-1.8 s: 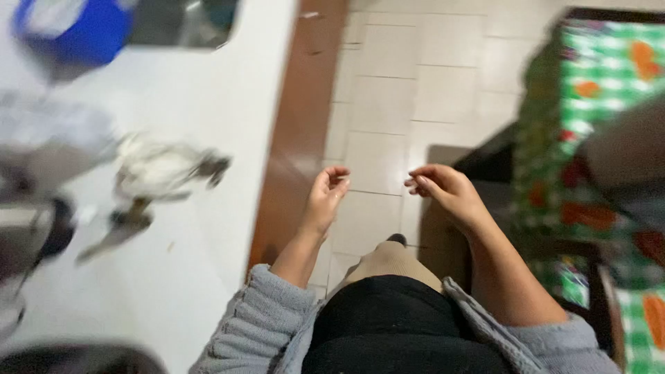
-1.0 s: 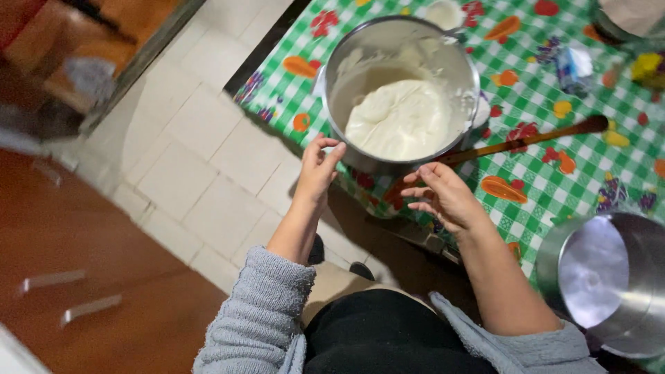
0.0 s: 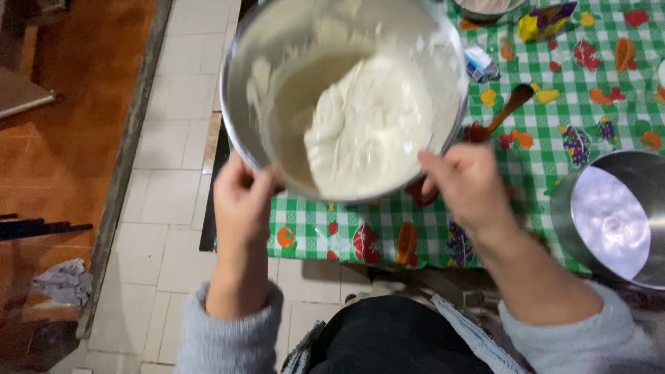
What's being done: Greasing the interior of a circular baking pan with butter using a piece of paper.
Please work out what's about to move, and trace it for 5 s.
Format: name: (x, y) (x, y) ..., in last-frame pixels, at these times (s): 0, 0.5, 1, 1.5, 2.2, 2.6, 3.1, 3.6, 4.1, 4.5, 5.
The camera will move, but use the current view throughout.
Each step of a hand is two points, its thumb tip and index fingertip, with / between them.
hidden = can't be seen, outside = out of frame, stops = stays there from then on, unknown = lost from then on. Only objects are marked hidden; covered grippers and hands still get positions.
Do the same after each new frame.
large steel pot of batter: (343, 93) outside (416, 16) (415, 22) stops
purple cup of flour: (419, 144) (419, 144) (419, 144) (419, 144) (414, 144) (413, 146) (449, 121) (542, 60) (523, 69) (524, 60) (524, 60)
left hand: (275, 167)/(274, 159) (374, 3)/(370, 10) (378, 30)/(373, 39) (373, 40)/(371, 40) (339, 188)/(343, 190) (345, 184)/(349, 185) (344, 183)/(348, 185) (340, 182)/(347, 190) (344, 179)/(353, 189) (368, 166)/(378, 178) (543, 180)/(543, 186)
right hand: (422, 159)/(427, 182) (478, 1)/(474, 23) (460, 25)/(456, 41) (441, 69)/(440, 72) (405, 128)/(402, 126) (409, 129)/(406, 125) (466, 113)/(466, 109) (566, 71)/(569, 70) (534, 86)/(537, 88) (608, 99)/(609, 98) (594, 186)/(594, 186)

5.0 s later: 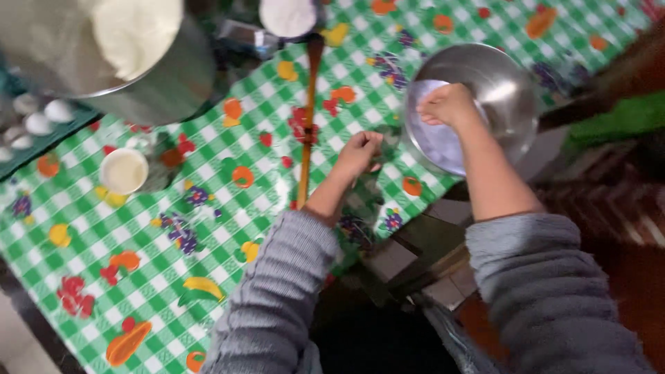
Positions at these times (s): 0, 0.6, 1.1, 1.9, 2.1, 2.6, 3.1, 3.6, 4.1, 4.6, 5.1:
round metal baking pan: (471, 109) (452, 110) (264, 194) outside outside outside outside outside outside outside outside
left hand: (378, 135)/(382, 138) (384, 138)/(374, 141) (242, 247)/(245, 255) outside outside outside outside outside outside outside outside
right hand: (420, 106)/(421, 106) (412, 165)/(413, 161) (266, 258)/(266, 255) outside outside outside outside outside outside outside outside

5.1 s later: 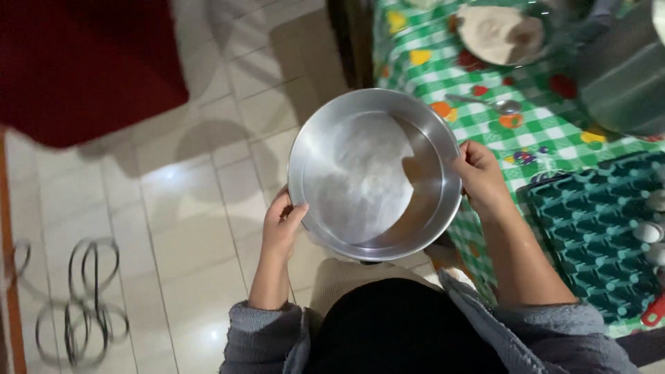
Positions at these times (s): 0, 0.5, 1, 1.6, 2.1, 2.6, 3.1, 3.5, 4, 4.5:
round metal baking pan: (375, 175) (479, 123) (530, 125) (522, 166) (493, 57) (487, 26) (489, 35) outside stops
glass bowl of cocoa flour mix: (509, 31) (509, 31) (499, 38) (512, 18) outside outside outside outside stops
butter block in wrapper: outside outside outside outside outside outside outside outside (591, 11) outside
left hand: (303, 205)/(303, 188) (409, 34)/(413, 45) outside/(477, 8) outside outside outside outside outside outside outside
right hand: (450, 158)/(456, 163) (513, 191)/(517, 187) (539, 197)/(543, 198) (477, 222)/(485, 222) (473, 119)/(484, 124) (471, 84)/(471, 89) (478, 92)/(480, 95) (557, 3)/(573, 5) (572, 24)/(608, 12) outside

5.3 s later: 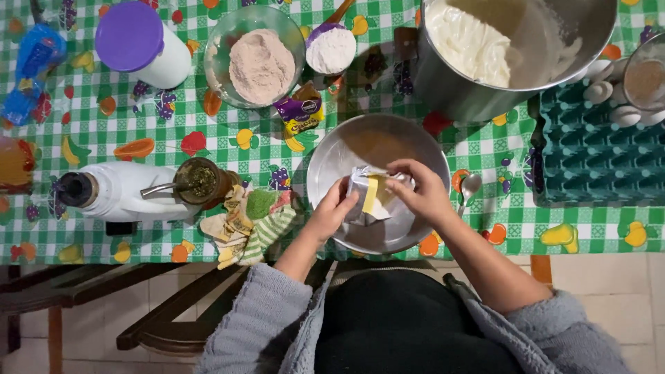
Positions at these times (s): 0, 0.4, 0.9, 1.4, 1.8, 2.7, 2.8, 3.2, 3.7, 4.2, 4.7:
butter block in wrapper: (372, 193) (365, 195) (368, 214) (372, 215) (361, 203) (368, 189) (371, 187) (376, 209) (369, 218) (329, 177) (380, 190)
metal spoon: (468, 193) (468, 193) (468, 193) (468, 193) (468, 193) (468, 193) (468, 193) (468, 193) (468, 193) (468, 193) (494, 182)
left hand: (356, 193)/(357, 177) (338, 191)/(349, 181) (354, 197)/(367, 206) (356, 195)/(368, 215) (334, 186)/(355, 182) (334, 193)/(345, 158) (335, 191)/(351, 160) (333, 208)/(355, 184) (330, 184)/(364, 184) (288, 188)/(315, 183) (354, 187)/(355, 170)
right hand: (389, 183)/(390, 167) (392, 179)/(392, 182) (389, 198)/(373, 186) (381, 177)/(382, 183) (378, 173)/(377, 174) (374, 198)/(361, 199) (384, 200)/(374, 194) (390, 161)/(380, 156) (374, 159)/(378, 164) (484, 168)/(486, 173) (492, 196)/(490, 188)

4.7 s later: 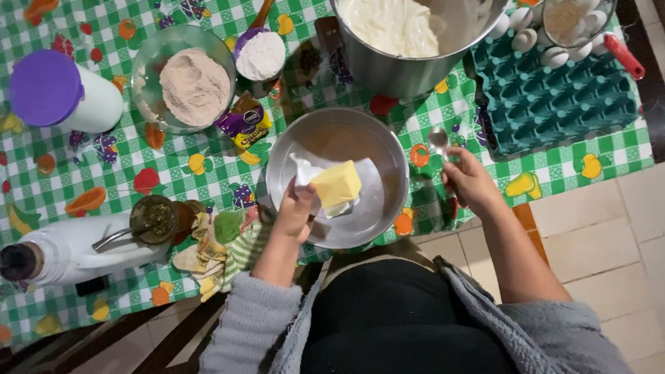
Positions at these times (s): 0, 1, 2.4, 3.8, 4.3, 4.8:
butter block in wrapper: (335, 185) (316, 163) (302, 174) (303, 190) (308, 188) (308, 188)
metal spoon: (443, 151) (338, 142) (354, 161) (325, 167) (327, 180) (323, 170)
left hand: (310, 188)/(311, 170) (315, 183)/(299, 149) (305, 188)/(280, 167) (297, 212)/(273, 172) (302, 211)/(283, 174) (302, 209)/(282, 171)
right hand: (446, 164)/(443, 157) (333, 183)/(349, 142) (351, 183)/(361, 157) (323, 213)/(343, 167) (327, 214)/(340, 178) (322, 211)/(343, 170)

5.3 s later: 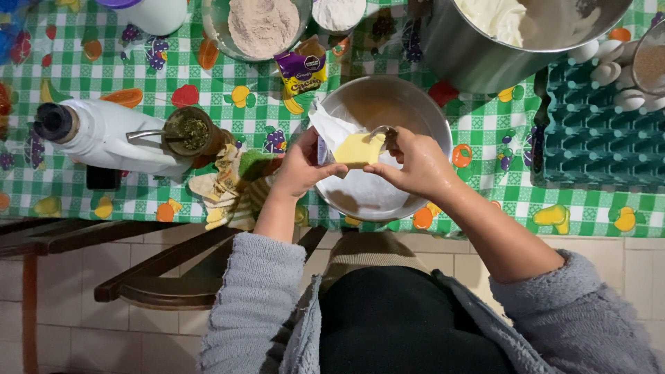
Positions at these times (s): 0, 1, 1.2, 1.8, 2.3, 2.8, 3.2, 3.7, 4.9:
butter block in wrapper: (355, 149) (306, 119) (310, 121) (329, 133) (374, 130) (393, 131) (384, 129) (410, 125) (408, 129)
metal spoon: (383, 135) (401, 137) (397, 149) (490, 113) (471, 149) stops
left hand: (345, 168)/(334, 126) (304, 135)/(284, 108) (305, 137)/(286, 111) (310, 147)/(300, 122) (350, 141)/(352, 109) (379, 149)/(368, 116) (364, 142)/(355, 118) (395, 151)/(381, 127) (406, 147)/(410, 133)
right hand: (367, 172)/(392, 147) (389, 143)/(406, 144) (395, 134)/(412, 152) (477, 124)/(490, 120) (427, 110)/(395, 128) (433, 118)/(435, 113) (476, 102)/(474, 82) (419, 154)/(414, 127) (413, 145)/(404, 131)

